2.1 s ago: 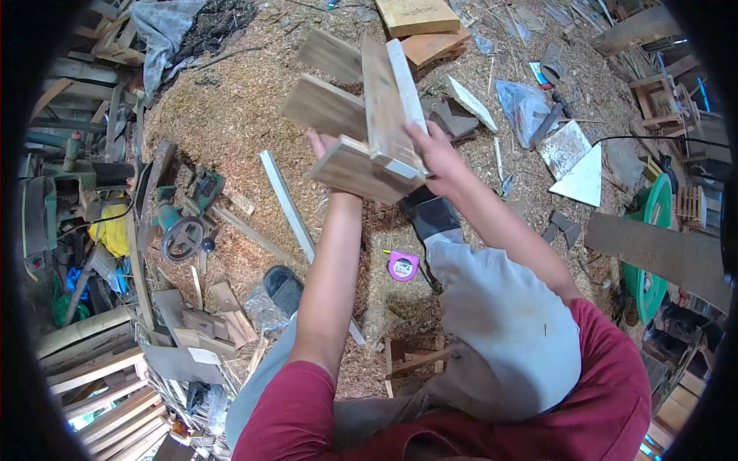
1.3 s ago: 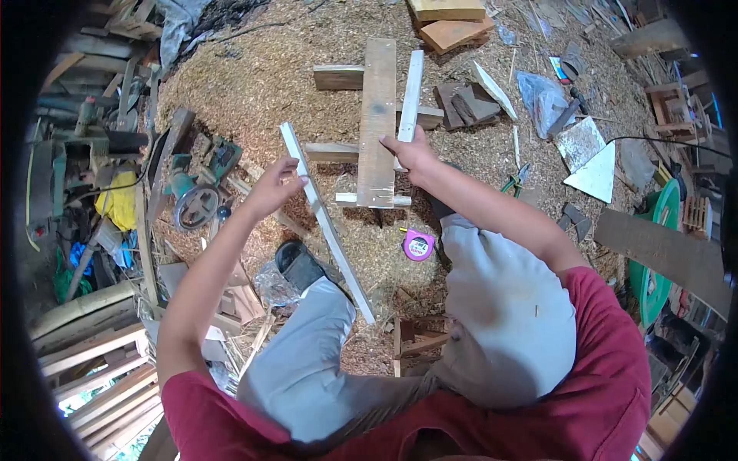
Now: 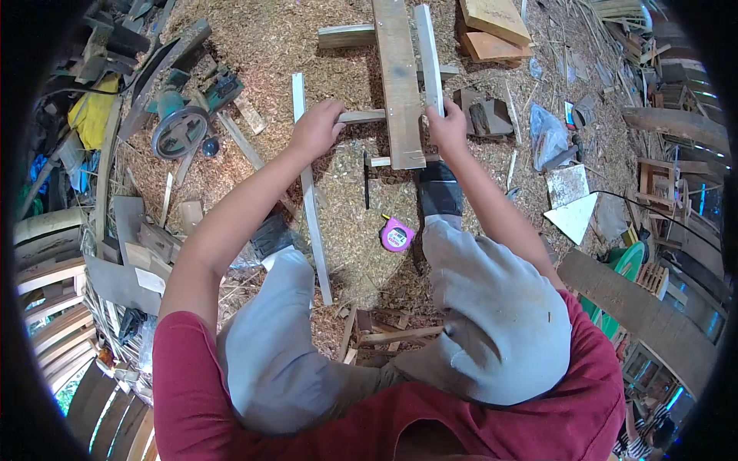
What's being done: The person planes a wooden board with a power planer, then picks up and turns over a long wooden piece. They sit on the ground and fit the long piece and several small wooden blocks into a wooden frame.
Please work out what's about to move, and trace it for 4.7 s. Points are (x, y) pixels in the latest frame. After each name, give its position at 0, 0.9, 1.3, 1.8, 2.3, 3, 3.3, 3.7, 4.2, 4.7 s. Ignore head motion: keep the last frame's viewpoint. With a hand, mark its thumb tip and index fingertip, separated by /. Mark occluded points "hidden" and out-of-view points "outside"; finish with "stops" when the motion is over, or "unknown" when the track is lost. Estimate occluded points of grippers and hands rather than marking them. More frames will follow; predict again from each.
short white wooden strip: (431, 69) (377, 84) (372, 95) stops
left hand: (344, 124)/(341, 113) (376, 90)/(376, 91) (373, 94)/(369, 96) (373, 92)/(367, 92) (373, 91)/(366, 91) (375, 92)/(369, 90) (376, 93)/(369, 90) (378, 100)/(372, 91) (371, 85)/(352, 58) (371, 40)/(362, 12)
right hand: (423, 109)/(429, 101) (378, 132)/(392, 114) (381, 138)/(392, 112) (395, 164)/(392, 134) (387, 170)/(382, 139) stops

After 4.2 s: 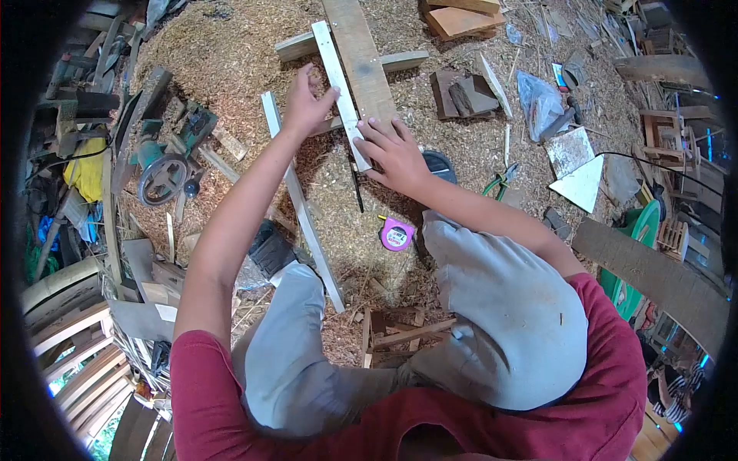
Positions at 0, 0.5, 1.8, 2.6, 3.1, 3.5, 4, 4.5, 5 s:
left hand: (336, 90)/(312, 67) (329, 43)/(314, 17) (321, 38)/(317, 22) (320, 37)/(311, 22) unknown

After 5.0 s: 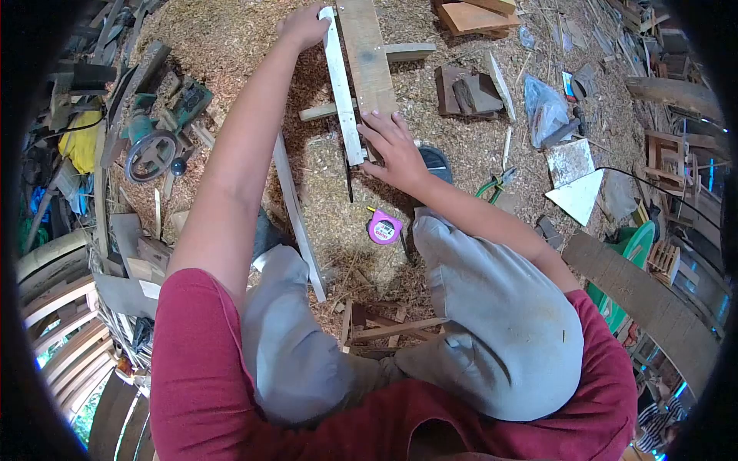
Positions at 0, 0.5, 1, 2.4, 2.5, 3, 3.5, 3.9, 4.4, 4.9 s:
long white wooden strip: (287, 191) (287, 191) (287, 191) (287, 190) (287, 189) (286, 190) (287, 185) (303, 147) (325, 144) (326, 144)
left hand: (324, 20)/(317, 3) (323, 20)/(316, 4) (324, 21)/(317, 5) (283, 171)/(272, 165) (283, 162)/(268, 154) (330, 137)/(328, 135) (293, 175)/(284, 174) (304, 147)/(301, 132) (320, 127)/(316, 117) (321, 127)/(310, 107)
right hand: (366, 165)/(362, 128) (366, 164)/(362, 127) (367, 164)/(358, 128) (359, 147)/(357, 131) (362, 144)/(358, 132) (374, 138)/(356, 129) (373, 141)/(357, 128) stops

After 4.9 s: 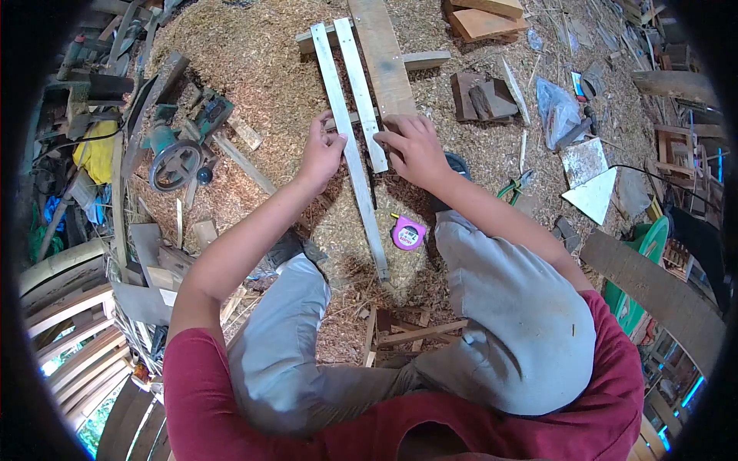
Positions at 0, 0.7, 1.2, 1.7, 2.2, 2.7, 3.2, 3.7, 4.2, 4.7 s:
left hand: (345, 136)/(333, 117) (344, 139)/(330, 113) (346, 136)/(331, 112) (345, 136)/(331, 110) (344, 135)/(332, 112) (335, 104)/(302, 94) (332, 34)/(318, 12) (334, 36)/(315, 24) stops
right hand: (397, 152)/(381, 138) (383, 154)/(382, 138) (375, 155)/(378, 143) (374, 167)/(360, 147) (375, 172)/(351, 142) stops

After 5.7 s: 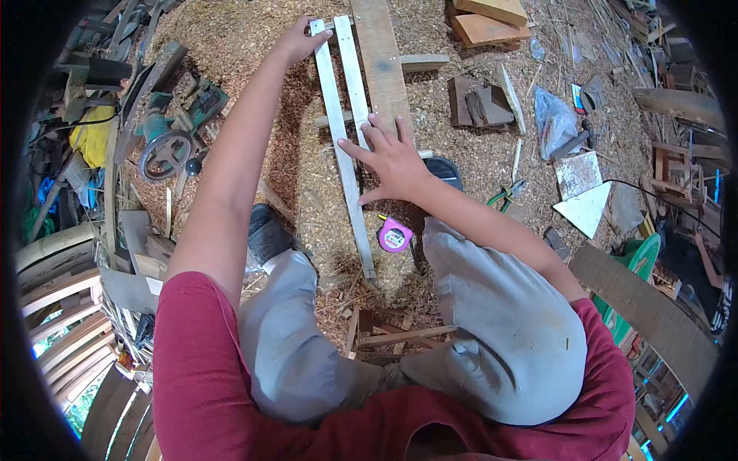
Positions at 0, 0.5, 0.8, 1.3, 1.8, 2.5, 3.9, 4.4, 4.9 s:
right hand: (366, 200)/(344, 142) (354, 190)/(344, 141) (353, 186)/(343, 141) (372, 194)/(343, 142) (371, 192)/(345, 143) (363, 177)/(342, 143) stops

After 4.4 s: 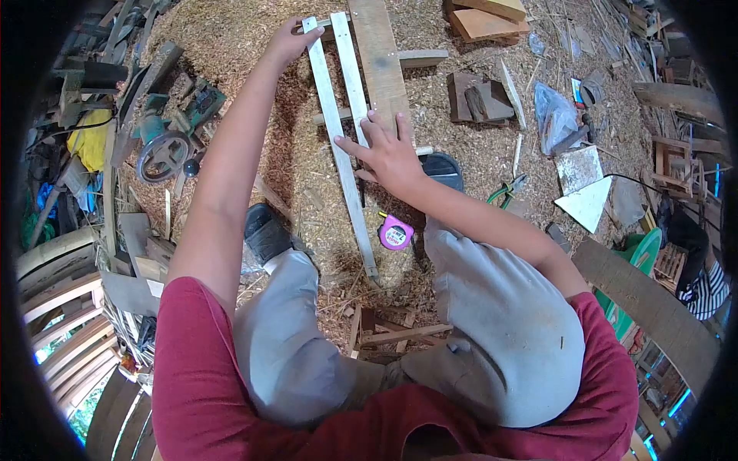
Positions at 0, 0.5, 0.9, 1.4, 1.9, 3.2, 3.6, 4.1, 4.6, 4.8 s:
left hand: (323, 30)/(304, 19) (326, 29)/(305, 19) (325, 31)/(302, 18) (325, 30)/(303, 18) (324, 30)/(302, 18) (322, 28)/(290, 27) (324, 32)/(312, 51) stops

